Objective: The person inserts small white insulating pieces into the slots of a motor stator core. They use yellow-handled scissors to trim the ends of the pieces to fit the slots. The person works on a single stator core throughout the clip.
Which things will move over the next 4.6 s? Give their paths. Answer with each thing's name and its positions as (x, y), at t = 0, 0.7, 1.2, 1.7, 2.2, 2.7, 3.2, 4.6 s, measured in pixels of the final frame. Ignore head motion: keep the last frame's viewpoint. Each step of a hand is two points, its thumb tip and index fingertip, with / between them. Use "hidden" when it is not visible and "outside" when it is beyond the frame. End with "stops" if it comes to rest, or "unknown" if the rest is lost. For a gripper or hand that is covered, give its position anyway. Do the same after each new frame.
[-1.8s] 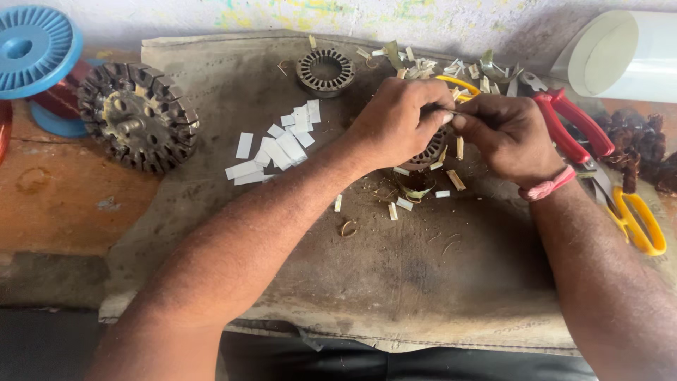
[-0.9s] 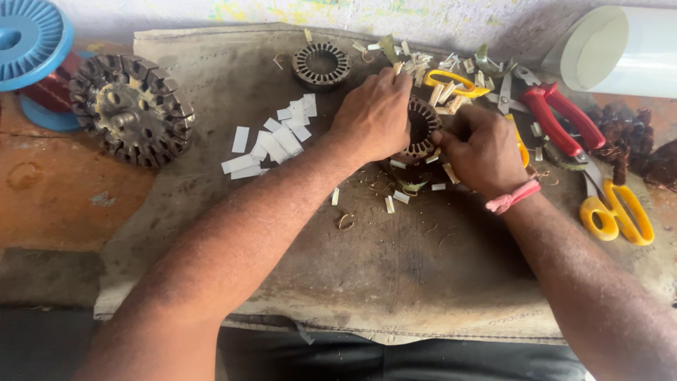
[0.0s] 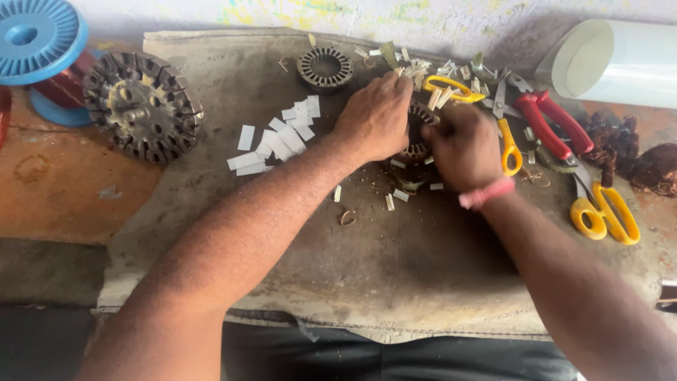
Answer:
dark piece of sandpaper: (434, 125) (435, 110) (428, 108) stops
right hand: (428, 133)/(444, 131) (425, 116)/(444, 118) (421, 113)/(439, 114) (423, 109)/(442, 111) (422, 111)/(440, 109) (423, 112)/(442, 111) (419, 111)/(437, 112) (421, 108)/(441, 106)

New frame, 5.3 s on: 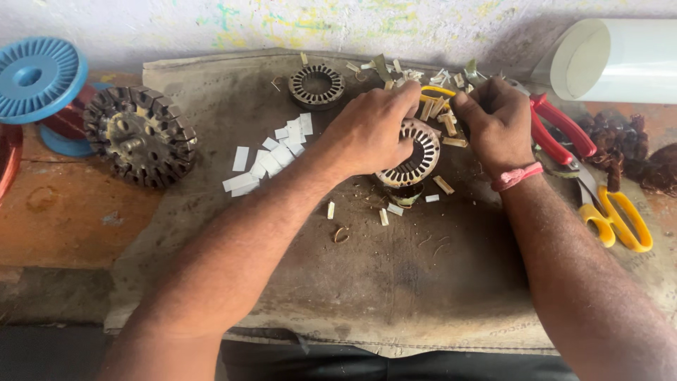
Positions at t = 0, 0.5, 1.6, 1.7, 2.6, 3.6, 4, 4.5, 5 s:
slotted ring-shaped stator core: (408, 153) (407, 154) (400, 131) (400, 129) stops
dark piece of sandpaper: (473, 97) (467, 103) (436, 120) (436, 121) (421, 119) (424, 134) (421, 116) (424, 129) (426, 133)
left hand: (403, 139)/(407, 111) (432, 142)/(409, 138) (388, 123)/(388, 96) (384, 124)/(387, 99) (380, 124)/(381, 114) stops
right hand: (459, 96)/(467, 106) (457, 102)/(466, 107) (421, 125)/(440, 123) (420, 132)/(437, 130) (412, 126)/(428, 124) (413, 139)/(432, 136) (409, 123)/(425, 123) (413, 134)/(433, 136) (417, 138)/(435, 138)

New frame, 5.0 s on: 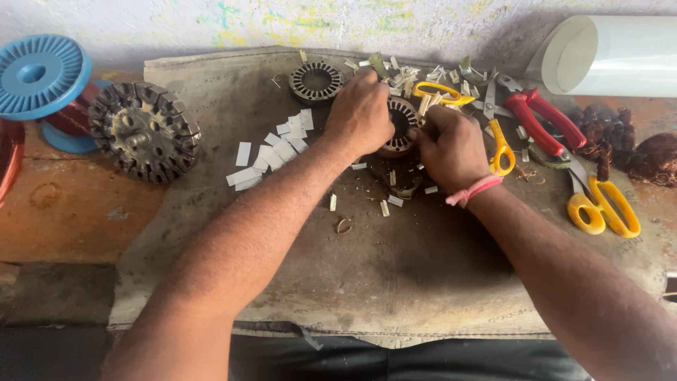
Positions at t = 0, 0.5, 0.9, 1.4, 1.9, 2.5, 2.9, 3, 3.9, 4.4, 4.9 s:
dark piece of sandpaper: (423, 127) (425, 127) (422, 125) (424, 127) (424, 121) (419, 97) (424, 114) (419, 97) (419, 94) (418, 95) (418, 89)
right hand: (414, 132)/(432, 132) (415, 133)/(435, 133) (412, 131)/(431, 131) (414, 132)/(433, 131) (416, 127)/(434, 127) (405, 100)/(423, 98) (414, 115)/(431, 118) (407, 101)/(423, 101) (408, 97)/(424, 95) (409, 97)/(425, 100) (409, 90)/(428, 93)

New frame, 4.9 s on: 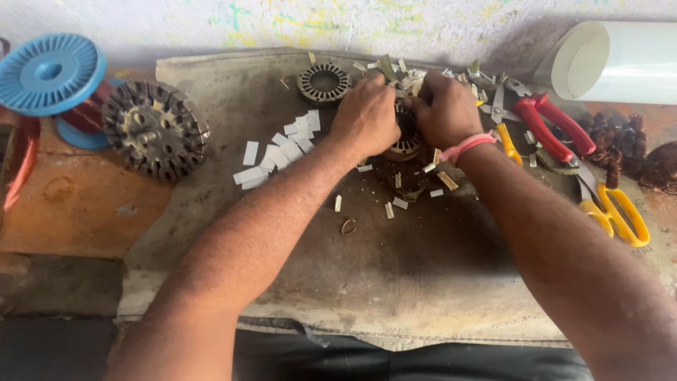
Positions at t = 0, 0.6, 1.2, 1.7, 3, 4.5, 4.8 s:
slotted ring-shaped stator core: (399, 128) (403, 141) (416, 134) (403, 131) stops
dark piece of sandpaper: (418, 96) (477, 98) (483, 81) (480, 98) (455, 116) (418, 103) (427, 114)
left hand: (385, 123)/(386, 111) (396, 128)/(401, 100) (420, 108)/(412, 109) (391, 124)/(386, 101) (389, 126)/(386, 99) (386, 127)/(387, 109) (386, 128)/(386, 108)
right hand: (410, 97)/(428, 100) (482, 99)/(475, 84) (472, 90)/(481, 86) (496, 71)/(468, 86) (439, 114)/(444, 115) (406, 104)/(421, 106) (415, 123)/(434, 122)

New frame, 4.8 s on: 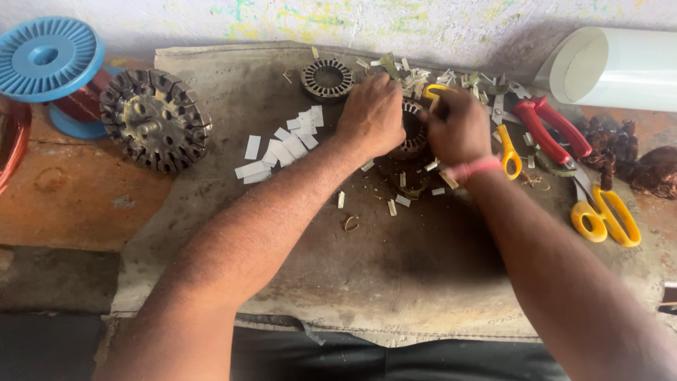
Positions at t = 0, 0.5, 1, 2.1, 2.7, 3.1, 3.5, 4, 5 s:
dark piece of sandpaper: (432, 109) (430, 101) (423, 95) (425, 110) (438, 125) (433, 119) (428, 103) (427, 104) (469, 102)
left hand: (389, 122)/(390, 101) (390, 122)/(390, 100) (390, 121)/(390, 102) (388, 121)/(388, 104) (388, 121)/(389, 102) (391, 119)/(390, 100) (390, 120)/(389, 101) (390, 119)/(390, 97) (399, 119)/(405, 87)
right hand: (420, 117)/(439, 117) (416, 106)/(434, 107) (413, 99)/(430, 97) (418, 113)/(435, 114) (423, 128)/(443, 128) (422, 123)/(439, 122) (415, 107)/(432, 106) (416, 110)/(433, 109) (472, 76)/(475, 87)

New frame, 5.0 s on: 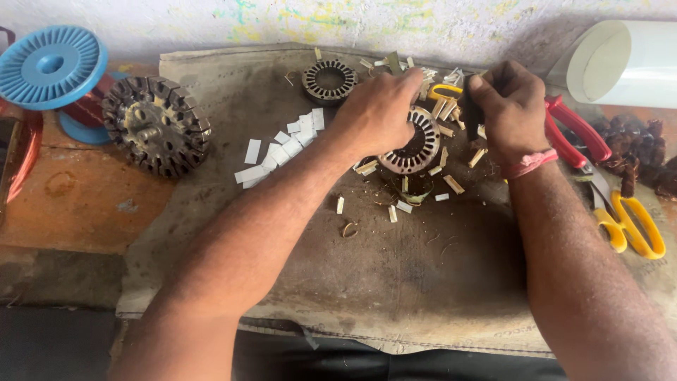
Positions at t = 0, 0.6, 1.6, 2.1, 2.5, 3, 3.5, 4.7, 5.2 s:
dark piece of sandpaper: (472, 106) (471, 104) (435, 134) (432, 127) (433, 131) (430, 120) (424, 105) (436, 131) (435, 129)
left hand: (400, 124)/(407, 90) (435, 129)/(417, 129) (385, 133)/(384, 108) (388, 132)/(386, 111) stops
right hand: (475, 79)/(479, 90) (467, 91)/(470, 76) (421, 135)/(440, 136) (420, 128)/(439, 129) (423, 136)/(441, 136) (420, 122)/(436, 125) (414, 110)/(432, 111) (424, 137)/(438, 134) (424, 136)/(442, 138)

